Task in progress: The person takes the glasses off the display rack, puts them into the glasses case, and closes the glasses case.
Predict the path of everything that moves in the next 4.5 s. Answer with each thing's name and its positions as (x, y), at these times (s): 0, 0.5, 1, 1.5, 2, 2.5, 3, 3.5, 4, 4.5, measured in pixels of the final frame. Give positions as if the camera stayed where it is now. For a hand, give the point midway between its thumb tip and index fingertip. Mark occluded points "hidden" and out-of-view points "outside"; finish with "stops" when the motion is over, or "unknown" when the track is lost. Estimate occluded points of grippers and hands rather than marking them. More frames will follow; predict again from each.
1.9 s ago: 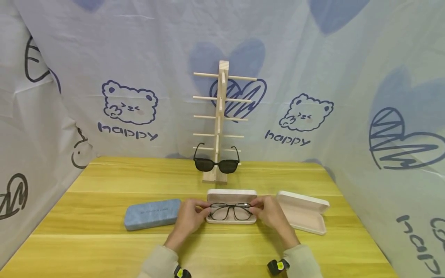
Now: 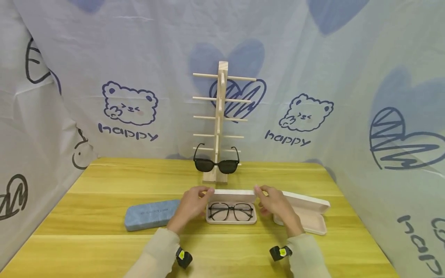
left hand: (212, 187) (213, 188) (213, 190) (214, 194) (214, 199) (212, 207) (212, 207) (211, 205) (189, 168) (193, 156)
right hand: (253, 186) (249, 189) (248, 191) (249, 196) (249, 202) (250, 208) (250, 209) (250, 206) (249, 175) (239, 160)

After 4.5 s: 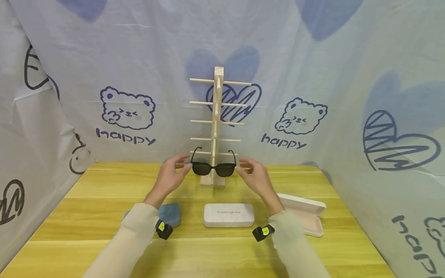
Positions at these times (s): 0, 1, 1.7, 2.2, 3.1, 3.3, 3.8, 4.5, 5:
black sunglasses: (213, 168) (213, 168) (213, 175) (213, 184) (215, 187) stops
left hand: (191, 159) (193, 158) (192, 162) (191, 170) (193, 174) stops
right hand: (235, 163) (229, 160) (232, 162) (233, 169) (231, 177) (231, 178) stops

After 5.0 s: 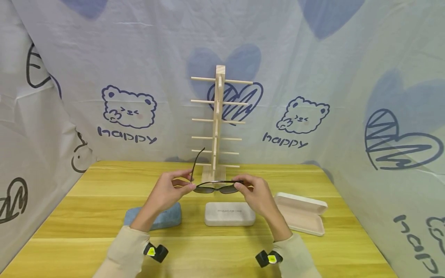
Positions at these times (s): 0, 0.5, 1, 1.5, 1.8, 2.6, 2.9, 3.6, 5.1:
black sunglasses: (217, 188) (217, 189) (216, 190) (217, 192) (217, 194) (223, 198) (229, 200) (246, 205) (281, 212)
left hand: (195, 176) (197, 180) (198, 182) (198, 184) (198, 186) (204, 188) (209, 189) (225, 192) (254, 198)
right hand: (232, 180) (232, 181) (232, 182) (233, 182) (234, 183) (240, 186) (244, 189) (261, 194) (297, 204)

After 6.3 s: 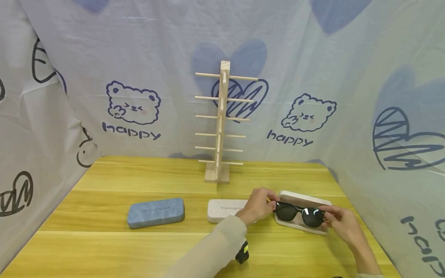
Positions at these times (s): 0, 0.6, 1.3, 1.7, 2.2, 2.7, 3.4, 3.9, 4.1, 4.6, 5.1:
left hand: (273, 200) (275, 200) (276, 203) (275, 203) (271, 194) (283, 188) (282, 190) (282, 193) (282, 196) (282, 201) (281, 203)
right hand: (316, 207) (318, 208) (317, 210) (316, 211) (320, 210) (322, 197) (318, 199) (317, 203) (316, 207) (315, 210) (317, 212)

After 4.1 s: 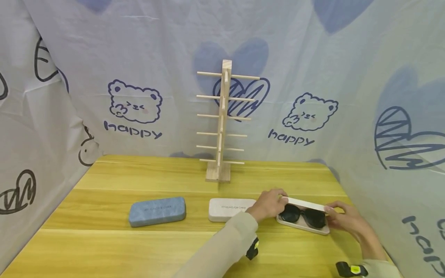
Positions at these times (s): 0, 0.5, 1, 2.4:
left hand: (283, 195) (283, 200) (282, 203) (274, 205)

